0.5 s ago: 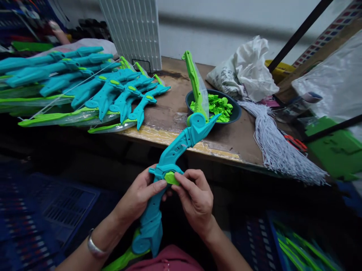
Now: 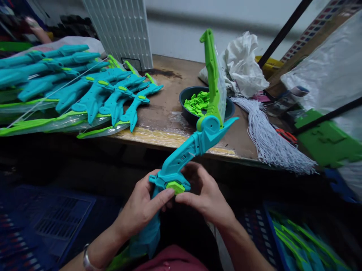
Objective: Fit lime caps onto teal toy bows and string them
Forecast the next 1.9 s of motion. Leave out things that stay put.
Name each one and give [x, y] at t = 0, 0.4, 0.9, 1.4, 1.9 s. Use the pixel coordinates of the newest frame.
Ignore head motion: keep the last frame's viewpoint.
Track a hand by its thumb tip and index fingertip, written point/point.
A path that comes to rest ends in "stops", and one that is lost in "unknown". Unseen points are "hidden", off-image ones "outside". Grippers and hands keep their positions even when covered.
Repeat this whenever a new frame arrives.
teal toy bow with lime limbs: [169, 183] [168, 189] [147, 155] [144, 151] [138, 154]
lime plastic cap: [175, 187] [180, 190] [153, 142] [138, 133] hidden
left hand: [176, 187]/[173, 185] [170, 198]/[169, 184] [153, 155]/[149, 164] [139, 140]/[152, 145] [140, 144]/[157, 149]
right hand: [174, 196]/[178, 171] [172, 207]/[171, 189] [180, 141]/[179, 141] unknown

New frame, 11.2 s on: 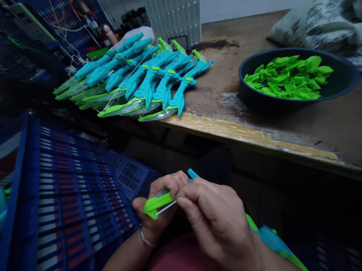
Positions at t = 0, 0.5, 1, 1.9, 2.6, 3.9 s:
teal toy bow with lime limbs: [257, 235] [250, 235] [229, 224] [240, 217] [237, 217] [235, 215]
white bowstring: [167, 206] [164, 209] [242, 191] [242, 184] [237, 183] [235, 183]
right hand: [182, 201]/[179, 210] [176, 205]/[171, 213] [164, 206]/[158, 191] [172, 186]/[167, 192] [174, 183]/[166, 194] [177, 183]/[167, 185]

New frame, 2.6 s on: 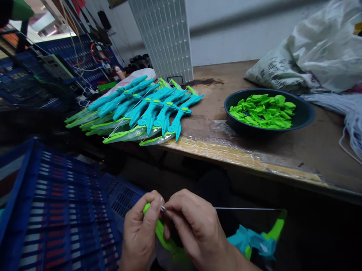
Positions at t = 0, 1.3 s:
right hand: [173, 210]/[166, 222] [176, 209]/[167, 212]

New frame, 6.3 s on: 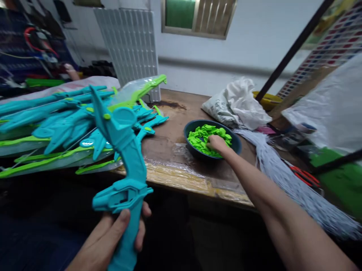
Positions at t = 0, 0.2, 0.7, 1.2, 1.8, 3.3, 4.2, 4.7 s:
teal toy bow with lime limbs: [124, 196] [136, 184] [160, 209] outside outside outside outside hidden
lime plastic cap: hidden hidden [185, 218] outside outside outside hidden hidden
left hand: [133, 204]/[145, 210] [143, 191]/[151, 201] [163, 224]/[164, 218] outside outside outside outside/[151, 253] unknown
right hand: [202, 142]/[205, 139] [203, 139]/[205, 138] [194, 224]/[188, 222] outside outside outside [203, 217]/[199, 211] [201, 144]/[202, 142]

